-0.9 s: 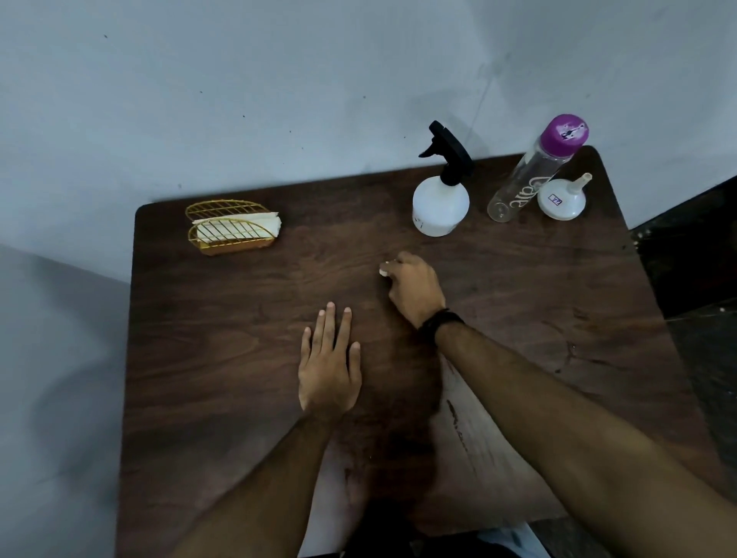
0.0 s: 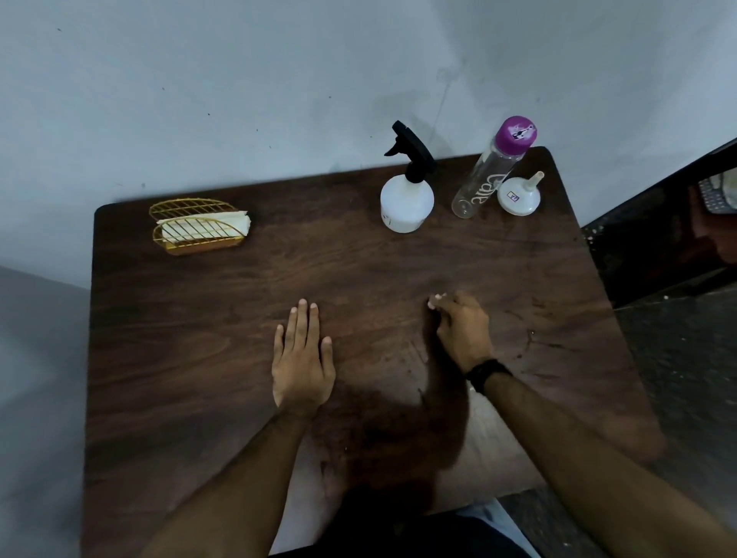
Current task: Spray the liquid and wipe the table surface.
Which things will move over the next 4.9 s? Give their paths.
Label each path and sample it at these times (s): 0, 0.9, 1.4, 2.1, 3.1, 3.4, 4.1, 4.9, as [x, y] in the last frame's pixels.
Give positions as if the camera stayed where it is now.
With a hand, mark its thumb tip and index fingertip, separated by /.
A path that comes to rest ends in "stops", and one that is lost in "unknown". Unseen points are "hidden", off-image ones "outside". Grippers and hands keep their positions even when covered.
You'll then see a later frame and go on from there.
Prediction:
crumpled white tissue: [434, 301] [435, 309] [353, 316] [321, 436] [560, 314] [528, 357] [507, 362] [428, 371]
left hand: [322, 339]/[307, 309] [322, 338]/[307, 309] [321, 339]/[307, 309] [319, 339]/[307, 310] [434, 353]/[409, 322] [443, 353]/[417, 324] [441, 352]/[417, 323] [393, 353]/[360, 327]
right hand: [448, 319]/[433, 305] [446, 324]/[435, 312] [372, 332]/[354, 322] [333, 459]/[320, 443] [568, 322]/[562, 315] [538, 373]/[526, 363] [519, 379]/[506, 368] [440, 370]/[427, 367]

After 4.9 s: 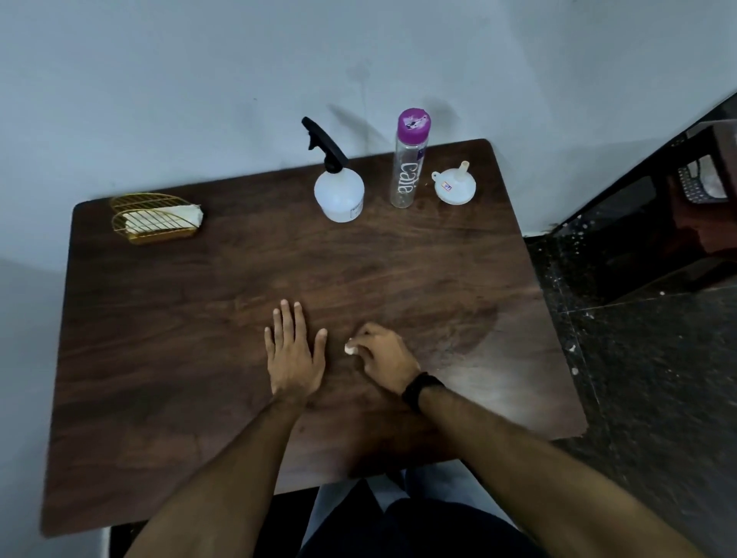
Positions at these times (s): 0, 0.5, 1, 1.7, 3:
crumpled white tissue: [350, 347] [326, 302] [281, 263] [305, 315] [513, 465]
left hand: [320, 332]/[294, 308] [266, 346]/[241, 322] [244, 346]/[223, 322] [273, 328]/[253, 308] [490, 498]/[492, 473]
right hand: [362, 346]/[350, 344] [338, 314]/[328, 304] [292, 268]/[282, 263] [307, 315]/[305, 305] [515, 458]/[517, 461]

